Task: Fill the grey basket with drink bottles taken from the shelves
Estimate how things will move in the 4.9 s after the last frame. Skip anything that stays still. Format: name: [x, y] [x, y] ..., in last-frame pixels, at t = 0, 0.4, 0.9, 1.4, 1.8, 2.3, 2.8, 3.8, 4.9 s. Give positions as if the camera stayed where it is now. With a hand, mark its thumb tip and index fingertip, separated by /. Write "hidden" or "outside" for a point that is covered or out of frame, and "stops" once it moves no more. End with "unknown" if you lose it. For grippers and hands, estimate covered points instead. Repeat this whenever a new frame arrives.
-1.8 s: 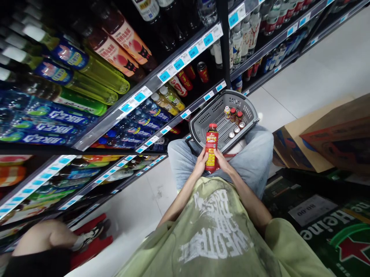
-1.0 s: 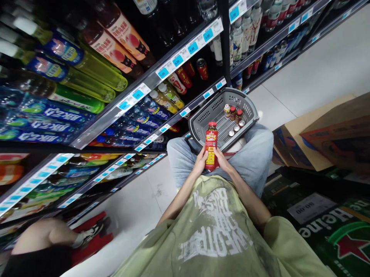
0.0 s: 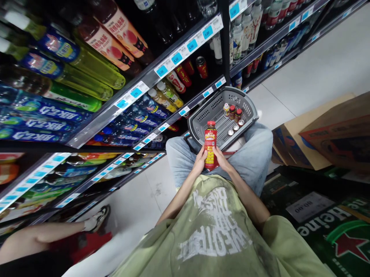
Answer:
red bottle with red cap and yellow label: [210, 145] [211, 146] [203, 151] [197, 150] [197, 149] [197, 152] [205, 156] stops
left hand: [208, 149]/[209, 143] [204, 147]/[209, 143] [196, 149]/[207, 148] [199, 151]/[205, 146] [201, 152]/[206, 147] [202, 154]/[206, 149] [197, 142]/[201, 142] [202, 140]/[205, 142] unknown
right hand: [210, 147]/[207, 143] [212, 147]/[208, 145] [204, 153]/[206, 153] [203, 149]/[206, 149] [198, 126]/[202, 126] [200, 135]/[203, 136] [205, 139]/[206, 141] [200, 138]/[204, 139] [200, 138]/[203, 141]

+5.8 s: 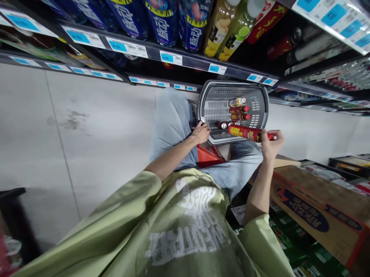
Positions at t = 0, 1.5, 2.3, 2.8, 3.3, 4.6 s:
red bottle with red cap and yellow label: [251, 134] [234, 118] stops
white bottle with red and yellow label: [261, 17] [261, 17] [261, 17] [261, 17] [261, 17] [259, 30]
left hand: [208, 135]/[209, 135] [207, 132]/[207, 132] [207, 132]/[206, 134] [203, 137]/[204, 137] [204, 135]/[203, 136] [260, 30]/[262, 23]
right hand: [264, 128]/[266, 134] [235, 121]/[236, 119] [257, 141]/[256, 140] [249, 150]/[248, 149] stops

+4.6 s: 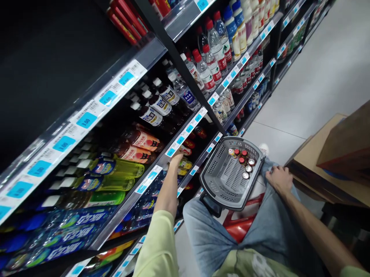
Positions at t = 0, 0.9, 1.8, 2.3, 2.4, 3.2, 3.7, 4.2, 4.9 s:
white bottle with red and yellow label: [184, 150] [219, 181] [258, 217] [278, 236] [277, 234] [277, 237] [273, 238] [273, 239] [276, 238]
left hand: [184, 150]/[184, 147] [216, 179]/[214, 180] [241, 202]/[237, 206] [270, 209]/[267, 213] [267, 204]/[265, 209] [261, 203]/[262, 209] [257, 203]/[258, 205] [260, 208]/[262, 210] [262, 211]/[260, 214]

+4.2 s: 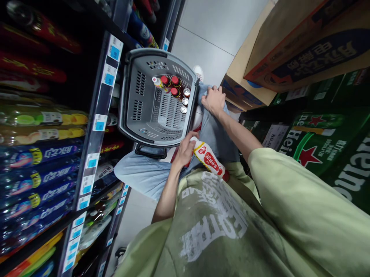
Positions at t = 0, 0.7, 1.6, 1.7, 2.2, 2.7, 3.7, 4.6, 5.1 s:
white bottle with red and yellow label: [208, 158] [210, 157] [165, 128] [160, 123] [149, 107] [156, 92] [154, 96] stops
yellow-green drink bottle with white cap and lime label: [43, 117] [43, 117] [43, 117] [43, 117] [43, 117] [43, 117] [43, 117] [12, 123] [125, 143]
left hand: [195, 140]/[198, 140] [198, 141]/[197, 144] [153, 122]/[145, 129] [156, 120]/[148, 124] [149, 109]/[146, 108] [155, 95]/[152, 93] [159, 140]/[157, 133] [76, 135]/[64, 124] [134, 156]/[113, 155]
right hand: [202, 94]/[207, 92] [202, 94]/[207, 92] [203, 98]/[206, 98] [203, 99]/[205, 98] [204, 95]/[204, 96] [208, 92]/[206, 95] [199, 100]/[202, 101] stops

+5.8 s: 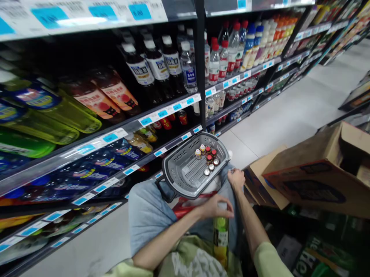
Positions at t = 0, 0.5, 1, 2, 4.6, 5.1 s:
yellow-green drink bottle with white cap and lime label: [221, 235] [230, 235] [228, 232] [229, 229] [221, 225] [209, 226]
left hand: [235, 221]/[230, 214] [230, 206]/[239, 214] [230, 202]/[239, 210] [226, 209]/[239, 203] [225, 197]/[235, 212] [208, 203]/[214, 208]

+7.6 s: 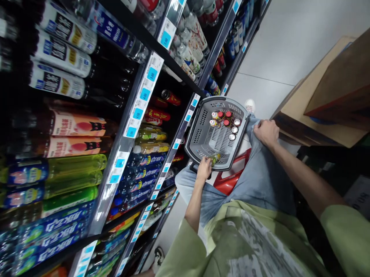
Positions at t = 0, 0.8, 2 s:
yellow-green drink bottle with white cap and lime label: [213, 160] hidden [224, 161]

